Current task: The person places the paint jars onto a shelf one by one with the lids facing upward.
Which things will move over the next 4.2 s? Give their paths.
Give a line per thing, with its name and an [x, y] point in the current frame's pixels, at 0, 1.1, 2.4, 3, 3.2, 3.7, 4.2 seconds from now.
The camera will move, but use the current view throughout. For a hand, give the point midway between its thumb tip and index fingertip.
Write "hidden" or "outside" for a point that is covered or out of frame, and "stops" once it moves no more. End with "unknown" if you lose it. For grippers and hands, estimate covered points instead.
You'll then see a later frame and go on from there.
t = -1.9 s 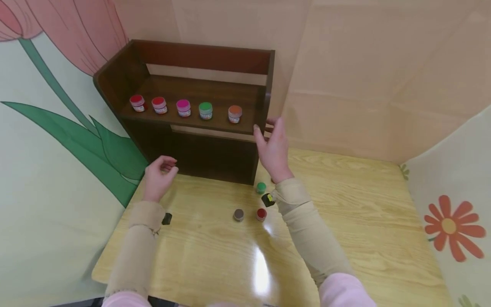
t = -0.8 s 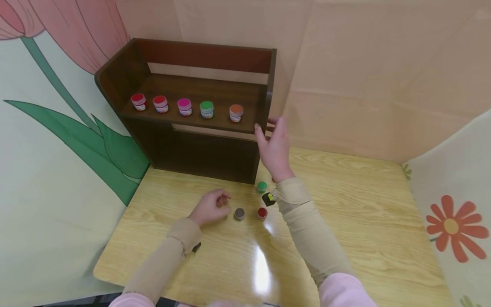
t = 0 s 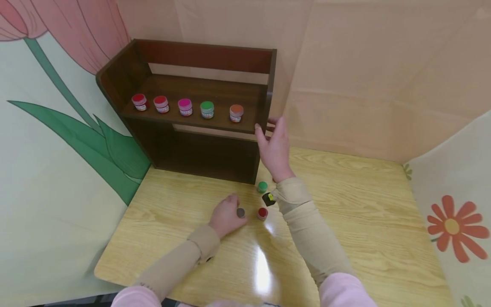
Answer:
brown-lidded paint jar: [241, 213] [230, 193] [168, 157] [169, 159] [170, 160] [171, 158] hidden
left hand: [257, 212] [247, 195] [181, 158] [182, 160] [183, 161] [184, 159] [192, 152]

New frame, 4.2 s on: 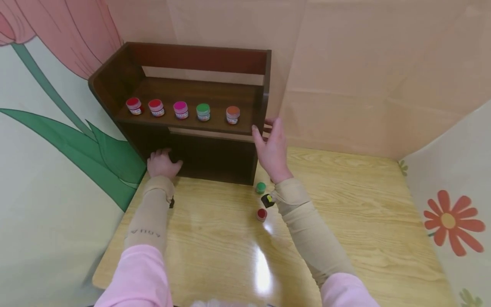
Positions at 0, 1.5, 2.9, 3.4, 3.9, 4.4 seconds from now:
dark red-lidded paint jar: [262, 215] [262, 215] [261, 215] [260, 215] [256, 210] [245, 202]
left hand: [188, 155] [241, 192] [276, 216] [277, 216] [272, 212] [261, 201]

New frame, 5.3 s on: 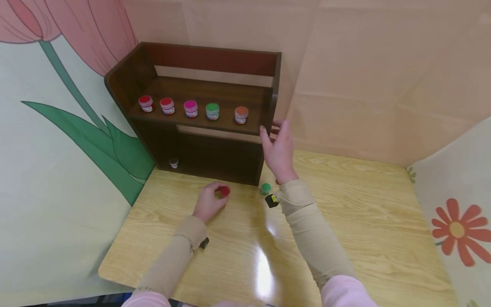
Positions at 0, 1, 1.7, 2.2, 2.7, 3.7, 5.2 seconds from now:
dark red-lidded paint jar: [224, 192] [188, 165] [189, 161] [192, 162] [192, 163] hidden [192, 164]
left hand: [240, 192] [204, 165] [203, 162] [206, 163] [206, 163] [212, 156] [268, 213]

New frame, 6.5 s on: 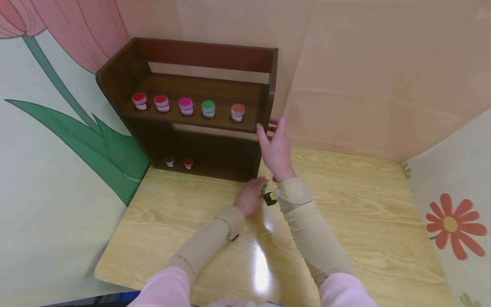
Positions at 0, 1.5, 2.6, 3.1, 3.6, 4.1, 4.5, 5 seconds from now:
green-lidded paint jar: [264, 188] [261, 192] [240, 190] [222, 178] [211, 166] [208, 164] stops
left hand: [278, 187] [275, 191] [255, 192] [237, 180] [224, 166] [221, 163] stops

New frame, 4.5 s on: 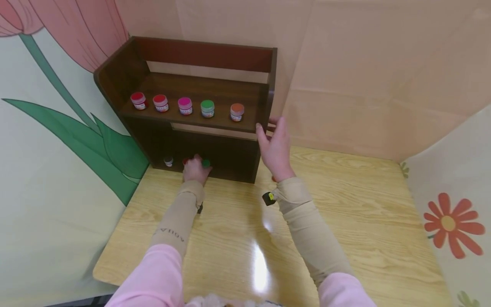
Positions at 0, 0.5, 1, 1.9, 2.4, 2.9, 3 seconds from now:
left hand: [219, 165] [219, 165] [218, 159] [183, 152] [134, 122] [129, 99] [130, 99]

